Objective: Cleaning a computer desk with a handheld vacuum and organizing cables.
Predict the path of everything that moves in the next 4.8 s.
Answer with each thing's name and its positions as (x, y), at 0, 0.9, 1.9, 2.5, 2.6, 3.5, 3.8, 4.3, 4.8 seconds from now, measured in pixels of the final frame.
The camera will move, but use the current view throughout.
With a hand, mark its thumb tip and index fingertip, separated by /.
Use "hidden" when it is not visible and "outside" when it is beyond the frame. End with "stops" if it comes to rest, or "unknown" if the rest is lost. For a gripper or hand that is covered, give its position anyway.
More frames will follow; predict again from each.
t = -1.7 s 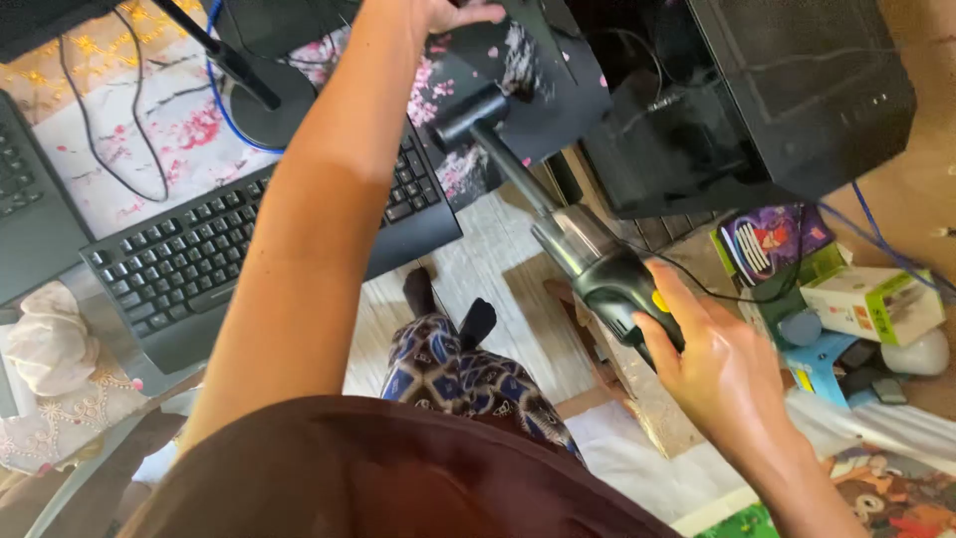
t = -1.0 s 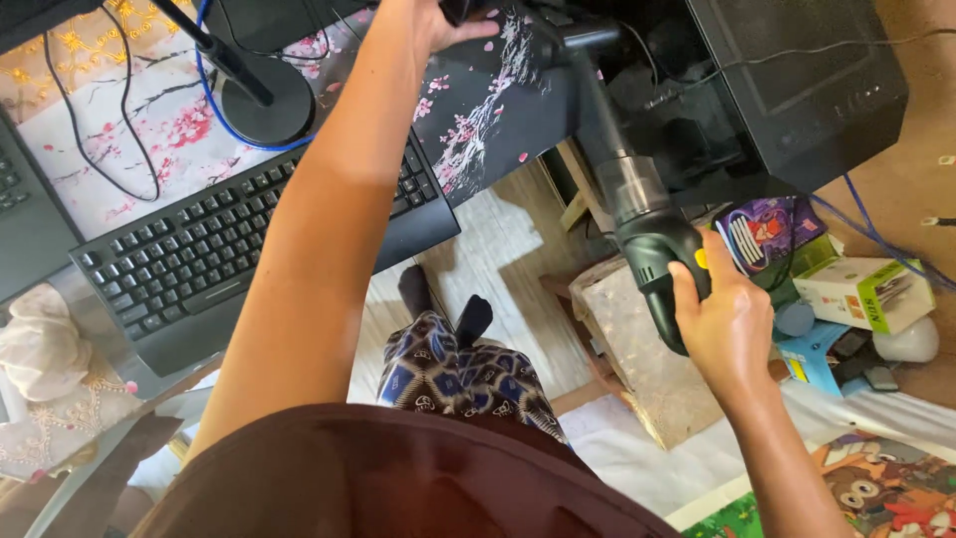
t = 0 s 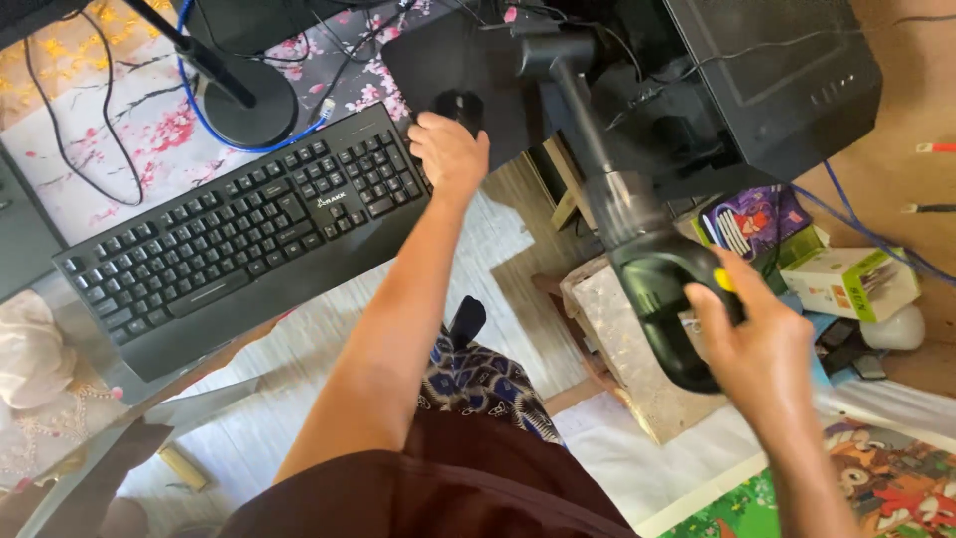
black handheld vacuum: (639, 239) (664, 124) (659, 98) (608, 56) (609, 52) outside outside outside outside
bundle of black cables: (433, 9) outside outside outside outside outside (419, 24) (411, 15) (406, 14)
left hand: (484, 137)/(430, 126) (473, 22)/outside outside outside outside (461, 31)/(445, 5) (417, 34)/(409, 41) (442, 30)/(419, 42) (447, 41)/(423, 50)
right hand: (696, 288)/(719, 249) (745, 154)/(752, 117) (726, 120)/(742, 77) (656, 85)/(669, 42) (661, 81)/(673, 36) outside (662, 4)/outside outside outside

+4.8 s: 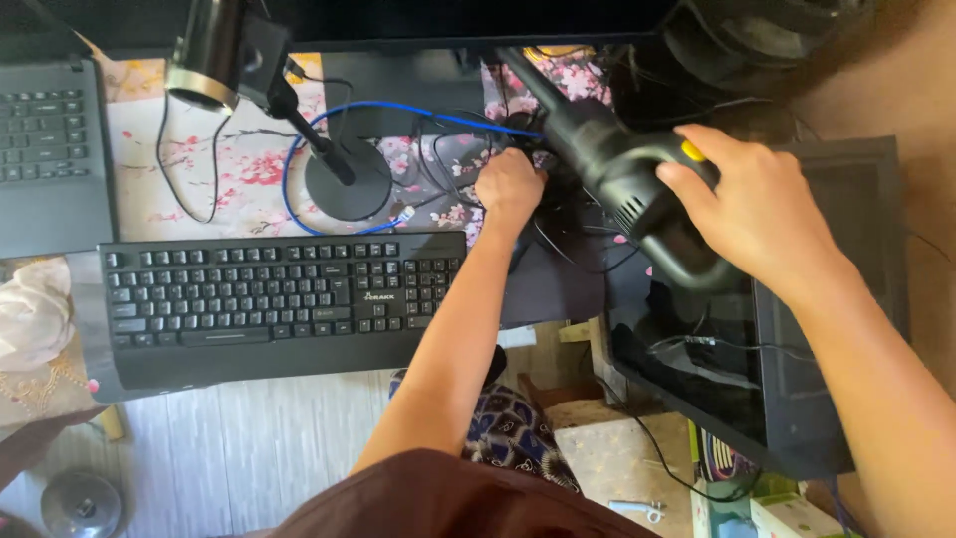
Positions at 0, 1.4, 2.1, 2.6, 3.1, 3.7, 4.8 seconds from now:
black handheld vacuum: (615, 167) (614, 198) outside outside outside outside outside
bundle of black cables: (515, 152) (504, 158) (562, 147) (672, 124) stops
left hand: (541, 173)/(515, 169) (520, 168)/(493, 165) (529, 146)/(494, 134) (651, 144)/(640, 122) (743, 72)/(785, 6) (715, 81)/(748, 17) (693, 102)/(722, 42)
right hand: (677, 183)/(697, 144) (662, 221)/(681, 170) outside outside outside outside outside

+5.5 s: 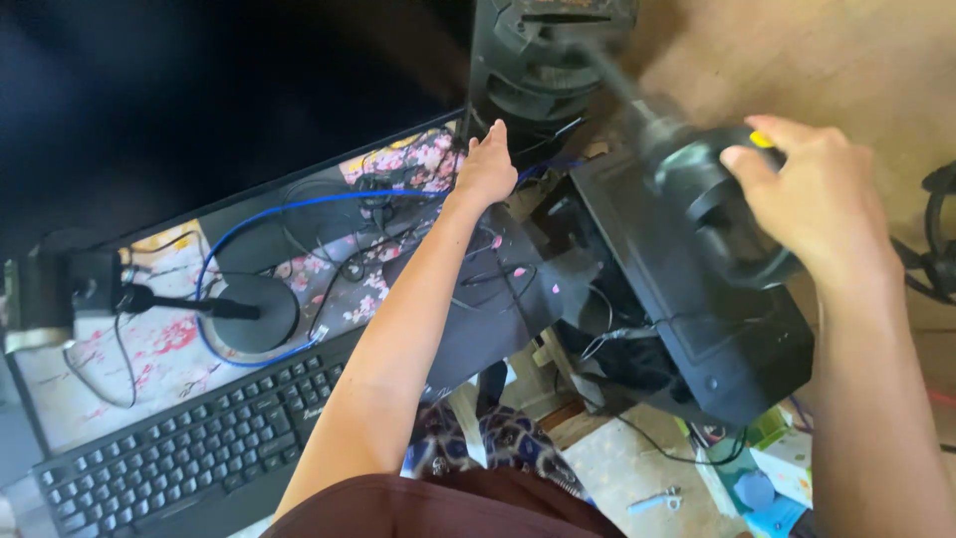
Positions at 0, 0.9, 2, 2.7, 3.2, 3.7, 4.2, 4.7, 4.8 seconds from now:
black handheld vacuum: (687, 164) (584, 61) (605, 90) (565, 72) (575, 45) (586, 55) (585, 144) (571, 132) (597, 126)
left hand: (502, 165)/(497, 117) (493, 191)/(484, 151) (484, 189)/(476, 154) (478, 189)/(462, 157) (468, 192)/(451, 164) (467, 198)/(454, 164) (475, 198)/(464, 166) (458, 195)/(452, 166) (451, 193)/(445, 168)
right hand: (731, 155)/(756, 121) (561, 112)/(553, 87) (586, 148)/(578, 119) (553, 115)/(551, 105) (558, 102)/(536, 77) (600, 98)/(574, 73) (626, 136)/(636, 92) (593, 115)/(592, 79) (608, 116)/(602, 80)

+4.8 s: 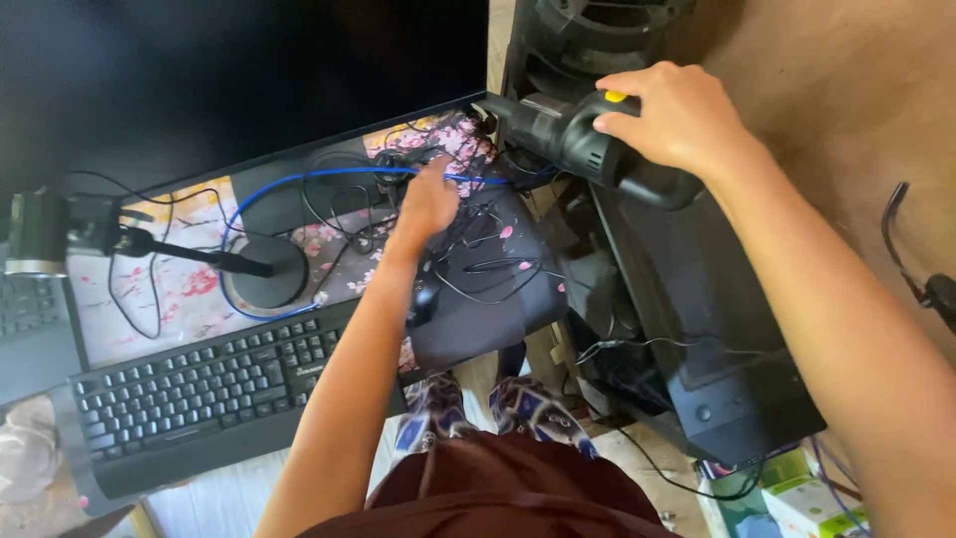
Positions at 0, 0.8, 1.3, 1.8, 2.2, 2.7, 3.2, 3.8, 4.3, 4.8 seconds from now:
black handheld vacuum: (586, 134) (685, 172) (404, 312) (379, 237) (411, 315) (441, 397) (484, 442) (427, 510) (434, 514) (430, 533)
left hand: (448, 180)/(447, 154) (401, 235)/(397, 213) (309, 310)/(299, 280) (309, 302)/(297, 276) (342, 359)/(291, 306) (337, 386)/(332, 330) (331, 410)/(291, 365) (287, 446)/(255, 426) (287, 454)/(264, 435) (261, 440)/(240, 427)
right hand: (596, 126)/(597, 86) (738, 182)/(750, 133) (443, 340)/(458, 285) (394, 242)/(412, 211) (447, 335)/(458, 290) (476, 422)/(492, 371) (524, 511)/(544, 489) outside/(493, 534) outside/(494, 530) outside

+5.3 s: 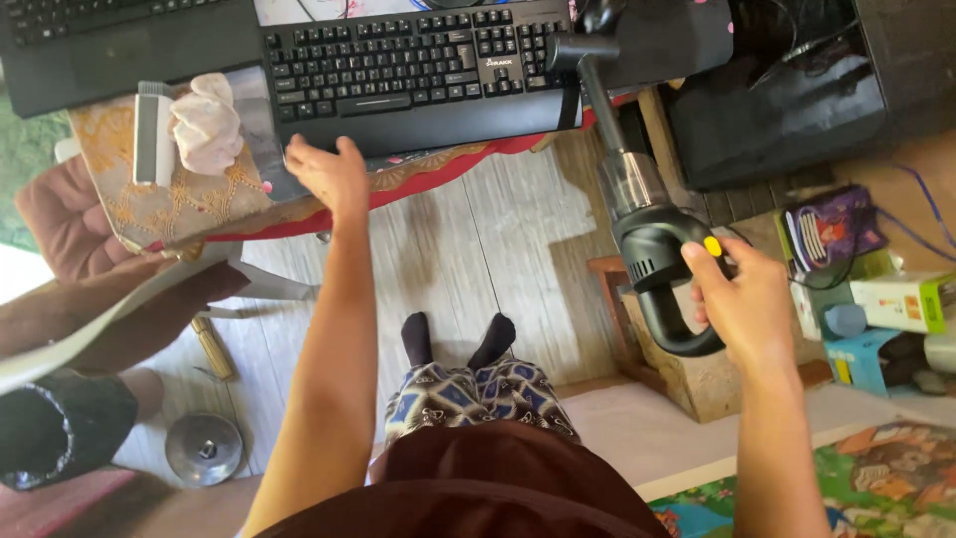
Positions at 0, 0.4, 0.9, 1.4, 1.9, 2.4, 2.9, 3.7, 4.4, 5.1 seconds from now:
black handheld vacuum: (645, 221) (604, 222) (631, 222) (658, 235) (659, 234) (678, 230) (707, 214) (728, 173) (720, 185) (741, 199)
left hand: (340, 139)/(293, 132) (314, 139)/(265, 135) (384, 174)/(342, 162) (466, 129)/(487, 145) (444, 127)/(463, 141) (434, 127)/(442, 136) (425, 129)/(432, 126) (427, 123)/(437, 124) (429, 119)/(440, 126) (441, 129)/(455, 134)
right hand: (689, 252)/(693, 247) (636, 255)/(639, 255) (659, 259)/(660, 262) (681, 266)/(688, 265) (698, 268)/(694, 267) (712, 268)/(709, 265) (737, 243)/(756, 228) (792, 151)/(805, 134) (783, 170)/(793, 165) (856, 214)/(836, 230)

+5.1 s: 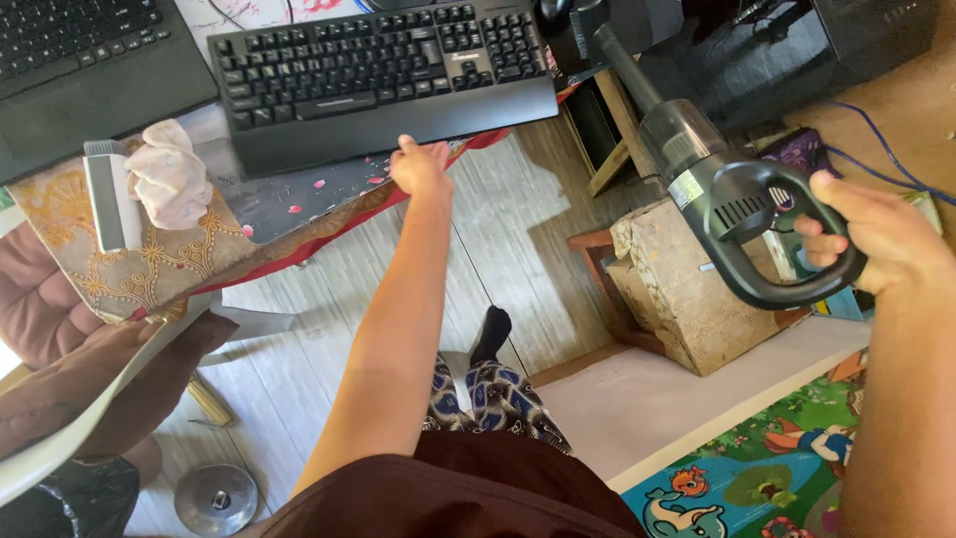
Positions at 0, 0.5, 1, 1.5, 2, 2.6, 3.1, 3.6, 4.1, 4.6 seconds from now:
black handheld vacuum: (710, 176) (698, 170) (678, 190) (515, 227) (539, 222) (613, 221) (463, 241) (474, 259) (544, 269) (602, 237)
black keyboard: (384, 84) (383, 92) (383, 92) (397, 83) (396, 83) (385, 45) (387, 55) (389, 65) (391, 75) (400, 81)
left hand: (401, 138)/(416, 141) (395, 154)/(416, 160) (265, 179)/(243, 181) (232, 130)/(253, 155) (260, 150)/(267, 159) (225, 76)/(252, 83) (205, 22)/(215, 28) unknown
right hand: (822, 180)/(805, 197) (741, 176)/(765, 152) (720, 194)/(742, 176) (558, 253)/(582, 217) (578, 240)/(606, 205) (640, 263)/(671, 235) (495, 263)/(513, 228) (505, 290)/(519, 253) (564, 293)/(589, 266) (623, 255)/(660, 238)

